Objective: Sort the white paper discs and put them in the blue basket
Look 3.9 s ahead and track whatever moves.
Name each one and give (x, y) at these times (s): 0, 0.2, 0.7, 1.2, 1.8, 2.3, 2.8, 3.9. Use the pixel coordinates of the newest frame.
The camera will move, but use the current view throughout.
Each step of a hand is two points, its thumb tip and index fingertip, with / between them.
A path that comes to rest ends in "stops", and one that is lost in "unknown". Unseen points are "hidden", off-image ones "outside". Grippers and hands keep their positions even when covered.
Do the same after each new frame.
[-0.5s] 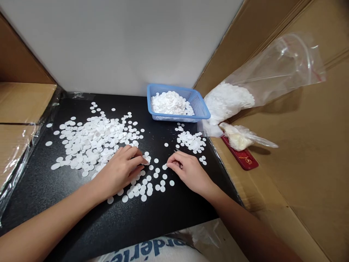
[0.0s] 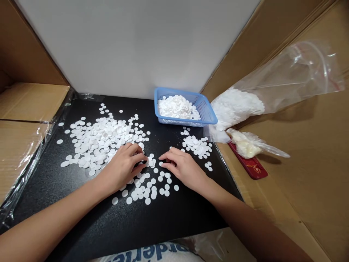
white paper disc: hidden hidden (147, 160) (141, 158) (142, 157) (142, 156) (142, 153) (142, 152)
left hand: (145, 163)/(149, 161) (148, 164)/(152, 162) (143, 162)/(147, 162) (142, 155)/(140, 159) (144, 155)/(143, 158) (144, 154)/(143, 158) (144, 154)/(143, 151) (143, 149)/(141, 154)
right hand: (163, 163)/(161, 163) (161, 164)/(162, 166) (155, 165)/(153, 163) (152, 179)/(156, 181) (155, 174)/(157, 177) (154, 166)/(153, 170) (148, 170)/(146, 174) (161, 175)/(166, 176)

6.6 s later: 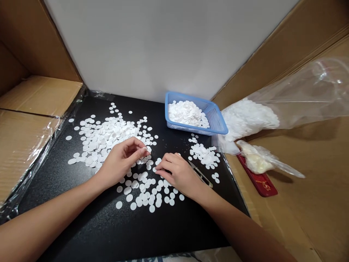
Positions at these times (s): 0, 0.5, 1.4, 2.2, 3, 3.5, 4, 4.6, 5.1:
metal thread snips: (199, 173) (199, 173) hidden (197, 172) (201, 143) (197, 149) (196, 150) (195, 150) (193, 152)
white paper disc: (148, 151) (148, 151) (151, 150) (160, 159) (189, 141) (190, 145) (190, 147) (188, 149) (187, 151)
left hand: (149, 148)/(146, 151) (150, 149)/(146, 153) (153, 151)/(149, 154) (165, 157)/(164, 156) (195, 140)/(190, 143) (199, 145)/(193, 150) (199, 147)/(194, 152) (195, 150)/(193, 154) (193, 154)/(194, 156)
right hand: (156, 170)/(156, 171) (157, 168)/(158, 177) (164, 160)/(156, 156) (196, 169)/(196, 165) (201, 148)/(194, 130) (195, 152)/(186, 137) (196, 153)/(186, 139) (195, 155)/(185, 141) (195, 157)/(184, 144)

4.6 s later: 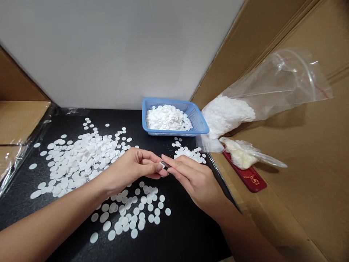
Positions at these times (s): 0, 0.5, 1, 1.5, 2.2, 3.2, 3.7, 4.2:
metal thread snips: (168, 166) (167, 168) (178, 154) (181, 159) (177, 157) (167, 162) (173, 154) (167, 163)
white paper disc: (162, 165) (161, 168) (161, 164) (165, 165) (161, 156) (162, 161) (161, 161) (127, 184)
left hand: (168, 165)/(168, 169) (167, 170)/(169, 172) (167, 165)/(166, 167) (172, 171)/(170, 174) (166, 154)/(164, 159) (168, 158)/(167, 164) (168, 159)/(166, 160) (127, 189)/(129, 181)
right hand: (171, 169)/(159, 156) (170, 172)/(159, 159) (180, 158)/(171, 145) (173, 157)/(172, 141) (177, 158)/(169, 138) (170, 163)/(161, 148) (173, 156)/(168, 145) (167, 163)/(162, 155)

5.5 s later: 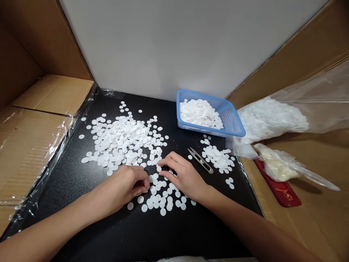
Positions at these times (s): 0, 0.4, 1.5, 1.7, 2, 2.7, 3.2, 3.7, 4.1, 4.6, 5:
left hand: (141, 187)/(146, 193) (142, 153)/(144, 155) (133, 144)/(134, 146) (135, 148)/(139, 149) (147, 170)/(155, 161) (152, 211)/(156, 183) (144, 195)/(147, 185) (124, 174)/(131, 173) (120, 171)/(127, 172) (119, 170)/(126, 171) (133, 174)/(137, 169)
right hand: (162, 170)/(157, 166) (185, 154)/(185, 159) (176, 166)/(162, 161) (177, 170)/(158, 167) (175, 171)/(155, 167) (175, 164)/(158, 163) (166, 175)/(155, 179) (151, 164)/(147, 168) (160, 165)/(158, 167) (152, 177)/(154, 178) (152, 176)/(155, 176)

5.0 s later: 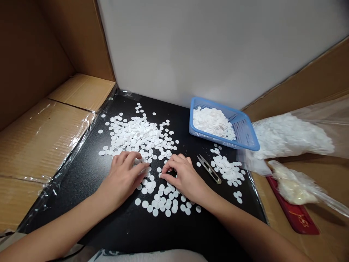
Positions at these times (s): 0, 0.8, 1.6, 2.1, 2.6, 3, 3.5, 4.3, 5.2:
left hand: (144, 170)/(148, 167) (157, 164)/(159, 170) (120, 163)/(126, 162) (131, 172)/(138, 171) (142, 176)/(143, 179) (133, 188)/(142, 186) (127, 205)/(138, 198) (141, 207)/(150, 192) (122, 194)/(127, 187)
right hand: (161, 175)/(164, 176) (180, 164)/(175, 166) (153, 174)/(153, 173) (167, 164)/(168, 168) (163, 166)/(163, 169) (157, 179)/(148, 180) (149, 176)/(145, 178) (157, 169)/(162, 176) (152, 171)/(152, 176)

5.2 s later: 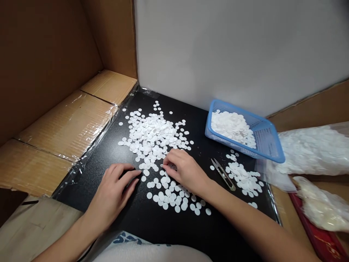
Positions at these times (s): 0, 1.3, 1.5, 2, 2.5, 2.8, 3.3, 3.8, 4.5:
left hand: (137, 179)/(142, 174) (153, 183)/(150, 184) (153, 182)/(151, 186) (140, 179)/(143, 181) (144, 181)/(148, 182) (142, 175)/(141, 181) (141, 166)/(144, 167) (141, 168)/(142, 173) (129, 184)/(137, 181)
right hand: (165, 164)/(165, 168) (159, 187)/(160, 187) (168, 177)/(168, 179) (160, 185)/(160, 186) (160, 175)/(162, 179) (149, 167)/(148, 167) (145, 165)/(144, 166) (157, 171)/(153, 176) (167, 171)/(160, 172)

